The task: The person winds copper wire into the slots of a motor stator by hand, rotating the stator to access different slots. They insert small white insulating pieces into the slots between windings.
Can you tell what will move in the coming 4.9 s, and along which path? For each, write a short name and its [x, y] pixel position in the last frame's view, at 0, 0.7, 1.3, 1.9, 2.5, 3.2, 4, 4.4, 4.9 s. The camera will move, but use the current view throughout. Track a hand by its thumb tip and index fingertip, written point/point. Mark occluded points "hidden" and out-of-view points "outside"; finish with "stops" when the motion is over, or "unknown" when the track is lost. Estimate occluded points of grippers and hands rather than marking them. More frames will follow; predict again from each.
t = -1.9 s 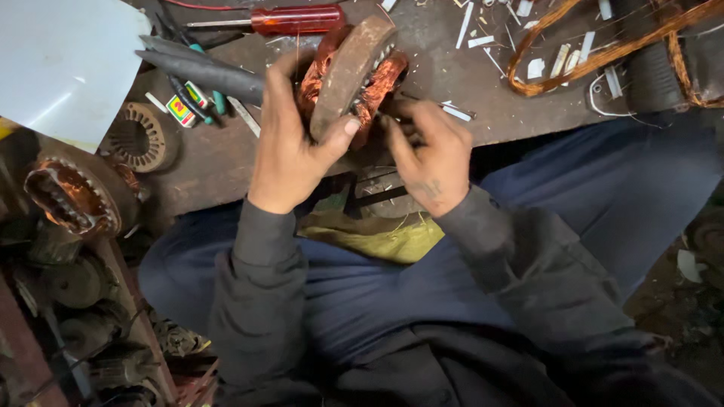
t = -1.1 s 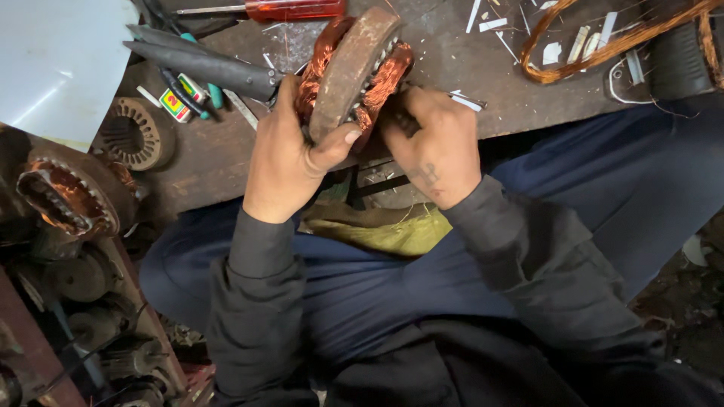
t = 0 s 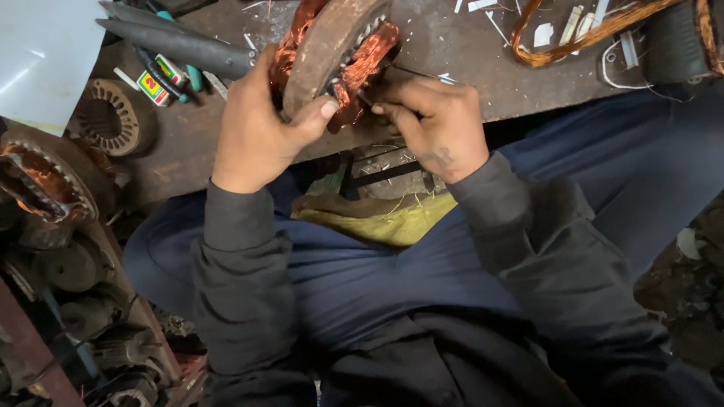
left hand: [333, 103]/[280, 42] [340, 106]/[288, 41] [338, 103]/[307, 44] [336, 114]/[307, 52] [332, 111]/[306, 43] [331, 109]/[297, 39] [327, 108]/[302, 38] [329, 114]/[300, 38] [321, 118]/[301, 40]
right hand: [392, 104]/[381, 95] [377, 103]/[380, 89] [372, 98]/[384, 81] [383, 102]/[378, 85] [383, 112]/[383, 89] [389, 99]/[392, 73] [378, 89]/[376, 65] [399, 129]/[365, 95] [406, 127]/[360, 87]

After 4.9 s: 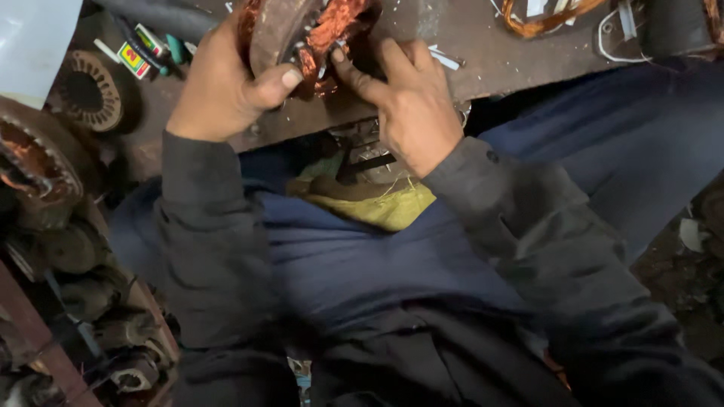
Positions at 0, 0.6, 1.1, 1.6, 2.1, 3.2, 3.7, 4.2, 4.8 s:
motor stator with copper windings: [303, 34] [302, 34] [304, 34] [312, 50] outside [311, 36] [303, 86] [306, 83] [297, 85]
left hand: [290, 84]/[274, 6] [297, 71]/[276, 12] [298, 74]/[271, 3] [312, 92]/outside [281, 41]/outside [339, 39]/outside [332, 43]/outside [335, 49]/[297, 8] [304, 53]/[302, 10]
right hand: [383, 100]/[332, 55] [375, 100]/[336, 57] [377, 96]/[329, 58] outside outside outside [327, 164]/[314, 132] [351, 117]/[341, 106] [334, 105]/[329, 99]

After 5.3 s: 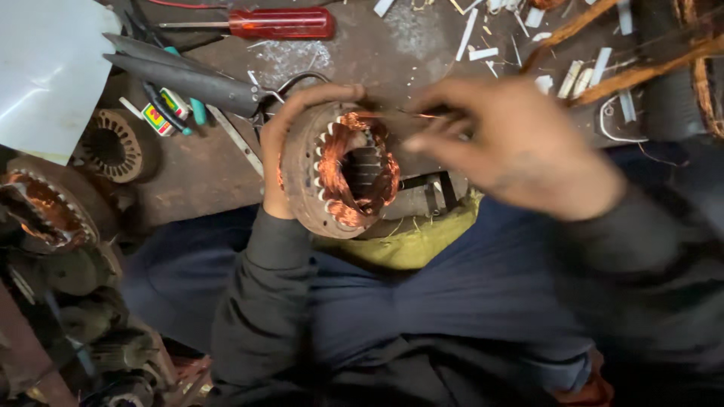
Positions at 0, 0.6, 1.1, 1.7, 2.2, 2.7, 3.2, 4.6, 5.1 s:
motor stator with copper windings: [338, 170] [344, 171] [332, 173] [327, 168] [319, 168] [318, 171] [312, 170] [332, 161] [315, 145]
thin metal rod: [409, 114] [389, 137] [404, 121] [447, 36] stops
left hand: [364, 136]/[349, 91] [341, 121]/[353, 96] [336, 130]/[351, 104] [330, 126]/[355, 97] [328, 128]/[348, 103] [327, 127]/[351, 104] [321, 127]/[344, 104] [323, 172]/[312, 139] [301, 151]/[289, 133]
right hand: [414, 142]/[417, 101] [380, 151]/[375, 116] [410, 139]/[393, 101] [426, 137]/[417, 105] [409, 161]/[415, 133] [456, 154]/[469, 134] [499, 100]/[514, 87] [386, 156]/[377, 148] [374, 156]/[378, 136]

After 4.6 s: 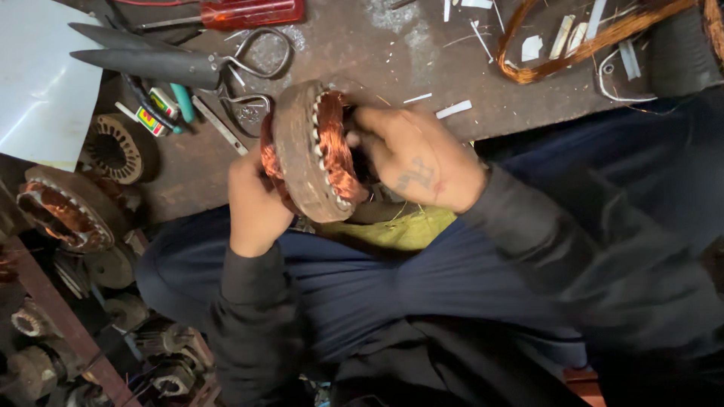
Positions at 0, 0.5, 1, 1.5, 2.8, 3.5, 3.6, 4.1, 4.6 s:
motor stator with copper windings: [316, 151] [296, 137] [298, 149] [299, 143] [293, 185] [299, 162] [299, 159] [291, 155] [294, 152]
left hand: [310, 163]/[297, 131] [286, 144]/[274, 127] [271, 125]/[268, 107] [289, 128]/[275, 97] [281, 158]/[274, 148] [288, 146]/[277, 123] [290, 152]/[278, 130] [274, 162]/[259, 157] [262, 184]/[253, 185]
right hand: [368, 142]/[359, 135] [352, 144]/[355, 123] [352, 142]/[363, 115] [343, 146]/[350, 110] [375, 164]/[367, 144] [339, 148]/[348, 172] [342, 142]/[356, 170] [334, 134]/[347, 166] [349, 138]/[358, 143]

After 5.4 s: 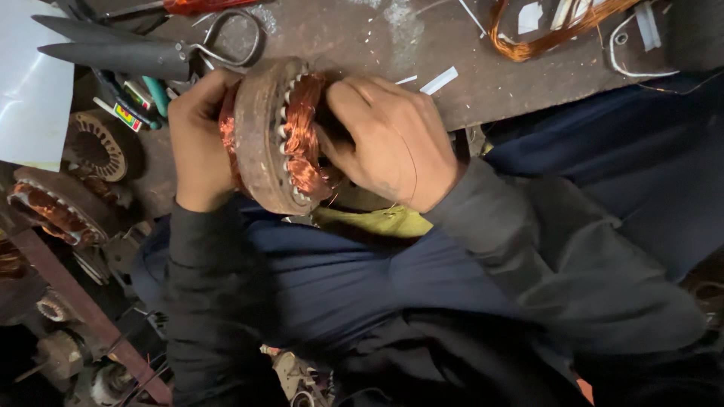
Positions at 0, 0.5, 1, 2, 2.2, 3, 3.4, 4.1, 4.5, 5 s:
motor stator with copper windings: [275, 136] [271, 114] [273, 102] [264, 112] [273, 116] [274, 132] [264, 120] [283, 111] [254, 107] hidden
left hand: [267, 105]/[254, 99] [277, 124]/[261, 104] [262, 89]/[243, 62] [254, 74]/[259, 40] [245, 87]/[255, 63] [244, 132]/[240, 110] [228, 104]/[242, 88] [286, 129]/[271, 92] [284, 115]/[278, 80] [341, 55]/[331, 17]
right hand: [324, 133]/[338, 105] [336, 122]/[341, 102] [340, 89]/[332, 60] [328, 101]/[312, 59] [336, 95]/[324, 60] [338, 100]/[335, 82] [335, 109]/[324, 77] [346, 87]/[338, 78] [324, 107]/[316, 81] [298, 71]/[290, 46]

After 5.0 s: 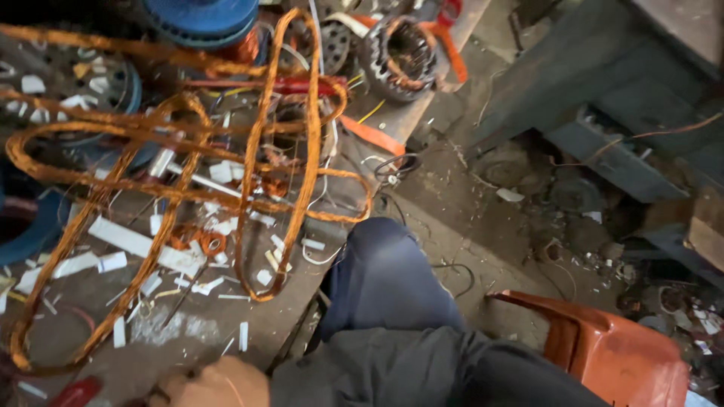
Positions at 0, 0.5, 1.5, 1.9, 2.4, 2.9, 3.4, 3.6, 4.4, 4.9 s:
motor stator with copper windings: hidden hidden [199, 371] outside outside outside outside outside outside outside
left hand: [212, 366]/[192, 351] [242, 333]/[224, 319] [203, 396]/[190, 392] outside outside outside outside outside outside outside
right hand: outside/[167, 397] [191, 351]/[180, 342] [202, 344]/[216, 340] [115, 405]/[147, 390] outside outside outside outside outside outside

